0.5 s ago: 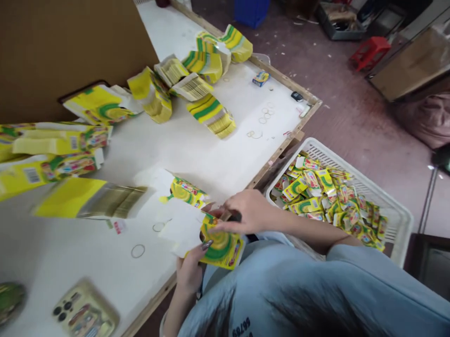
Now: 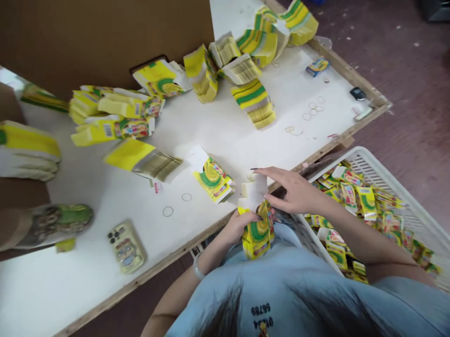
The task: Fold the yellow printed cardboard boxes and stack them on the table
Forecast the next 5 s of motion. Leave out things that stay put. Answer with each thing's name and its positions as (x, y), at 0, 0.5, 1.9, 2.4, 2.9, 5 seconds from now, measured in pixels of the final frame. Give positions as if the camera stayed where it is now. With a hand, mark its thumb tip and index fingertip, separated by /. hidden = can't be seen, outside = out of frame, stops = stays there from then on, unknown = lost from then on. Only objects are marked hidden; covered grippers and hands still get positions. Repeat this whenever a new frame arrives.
bunch of flat yellow boxes: (248, 225) (257, 225) (253, 230) (249, 228) (249, 225) (264, 185)
small pile of flat yellow boxes: hidden hidden hidden (261, 159) (247, 164) (247, 164)
right hand: (264, 194)/(249, 173) (266, 196)/(253, 171) (266, 213)/(256, 211) (263, 143)/(260, 139) (254, 195)/(237, 176) (265, 158)/(264, 155)

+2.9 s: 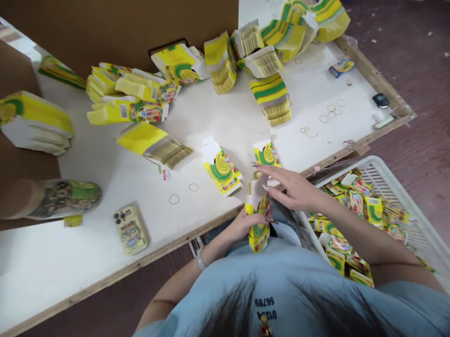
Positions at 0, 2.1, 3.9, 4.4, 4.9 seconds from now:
bunch of flat yellow boxes: (258, 220) (276, 182) hidden hidden hidden
left hand: (270, 222)/(270, 211) (287, 227)/(295, 211) unknown
right hand: (266, 191)/(251, 170) (281, 155)/(280, 152) (245, 204)/(247, 163) (254, 199)/(231, 170) (269, 206)/(256, 199)

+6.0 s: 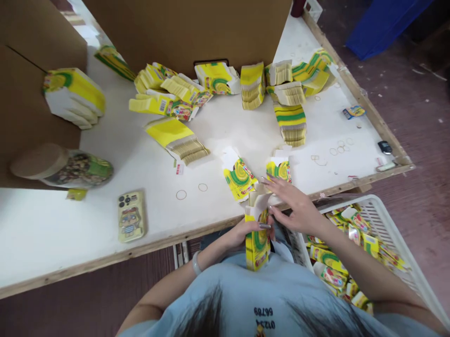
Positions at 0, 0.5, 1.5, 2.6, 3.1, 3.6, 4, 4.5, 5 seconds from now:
stack of flat yellow boxes: (239, 177) (239, 177) (239, 177) (233, 177) (235, 178) (226, 144) stops
yellow printed box: hidden hidden hidden hidden hidden hidden (279, 167) (286, 185) (285, 199)
left hand: (265, 228)/(272, 227) (266, 224)/(276, 233) (271, 247)/(276, 246) (220, 186)/(223, 176) (235, 193)/(224, 179) (222, 153)/(216, 141) (251, 175)/(243, 154) (290, 196)/(286, 197) (292, 215)/(302, 203)
right hand: (270, 206)/(260, 186) (291, 203)/(288, 198) (271, 227)/(260, 222) (226, 185)/(240, 156) (240, 184)/(245, 166) (240, 152)/(249, 135) (281, 165)/(293, 173) (321, 183)/(316, 179) (325, 198)/(310, 192)

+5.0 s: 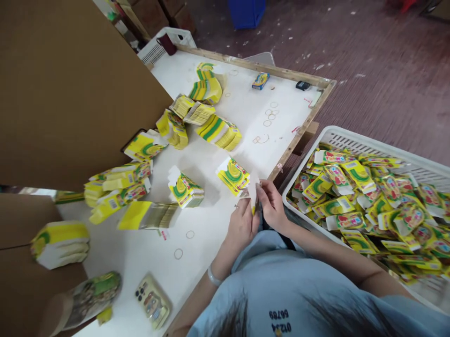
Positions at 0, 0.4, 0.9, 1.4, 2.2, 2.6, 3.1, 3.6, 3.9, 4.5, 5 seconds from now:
yellow printed box: (253, 199) (258, 212) (268, 231) (273, 239) (274, 240) (350, 200) hidden hidden hidden hidden hidden
yellow printed box: hidden hidden hidden hidden hidden (229, 167) (236, 175) (259, 185) (256, 208) (265, 238) (265, 243)
left hand: (258, 213)/(259, 198) (263, 221)/(264, 210) (260, 222)/(251, 204) (261, 225)/(260, 210) (258, 224)/(259, 205) (229, 151)/(215, 146) (214, 153)/(215, 157) (266, 222)/(249, 179) (255, 210)/(259, 199) (258, 233)/(260, 226) (252, 228)/(263, 219)
right hand: (258, 188)/(253, 187) (259, 206)/(254, 189) (267, 214)/(274, 204) (275, 217)/(270, 210) (271, 229)/(260, 217) (346, 185)/(360, 166) (243, 179)/(250, 153) (260, 190)/(254, 179) (261, 192)/(262, 193) (267, 221)/(266, 226) (267, 244)/(261, 223)

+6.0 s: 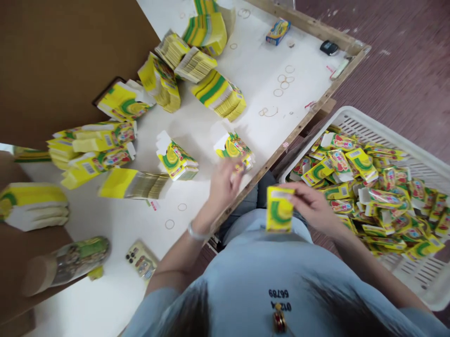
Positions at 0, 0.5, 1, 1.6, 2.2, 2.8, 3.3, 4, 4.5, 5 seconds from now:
yellow printed box: (280, 209) (363, 190) (363, 190) (363, 190) (363, 190) (363, 190) (363, 190) (363, 190) hidden hidden
yellow printed box: hidden (228, 140) (229, 135) (260, 177) (256, 198) (262, 222) (260, 220) (312, 205) (358, 191) (358, 191)
yellow printed box: hidden hidden hidden hidden hidden hidden hidden (229, 143) (227, 128) (260, 145)
left hand: (244, 170)/(246, 155) (216, 118)/(214, 122) (206, 95)/(203, 111) (266, 200)/(261, 165) (248, 197)/(236, 174) (248, 207)/(259, 193) (250, 207)/(256, 191) (215, 121)/(212, 124) (202, 92)/(199, 106) (262, 181)/(259, 143)
right hand: (288, 194)/(278, 188) (316, 165)/(326, 147) (219, 137)/(222, 119) (266, 164)/(261, 160) (264, 190)/(265, 176) (267, 230)/(259, 209) (263, 219)/(253, 200) (360, 171)/(385, 154) (219, 130)/(226, 109) (260, 145)/(247, 131)

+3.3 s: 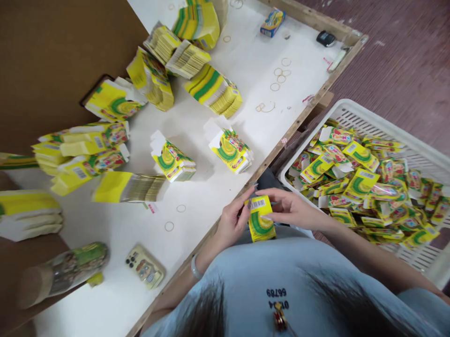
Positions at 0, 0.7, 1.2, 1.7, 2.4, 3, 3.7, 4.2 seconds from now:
yellow printed box: (261, 218) (313, 200) (358, 185) stops
yellow printed box: hidden (226, 141) (224, 127) (259, 142) (259, 192) (265, 218) stops
left hand: (250, 207)/(256, 190) (210, 119)/(207, 122) (196, 88)/(193, 104) (262, 180)/(258, 140) (254, 192)/(254, 172) (253, 206)/(249, 184) (256, 204)/(259, 193) (250, 207)/(257, 191)
right hand: (265, 218)/(254, 199) (359, 164)/(384, 147) (216, 129)/(222, 106) (260, 143)/(245, 128) (263, 177)/(272, 167) (273, 202)/(264, 188) (263, 218)/(256, 196) (266, 218)/(255, 201)

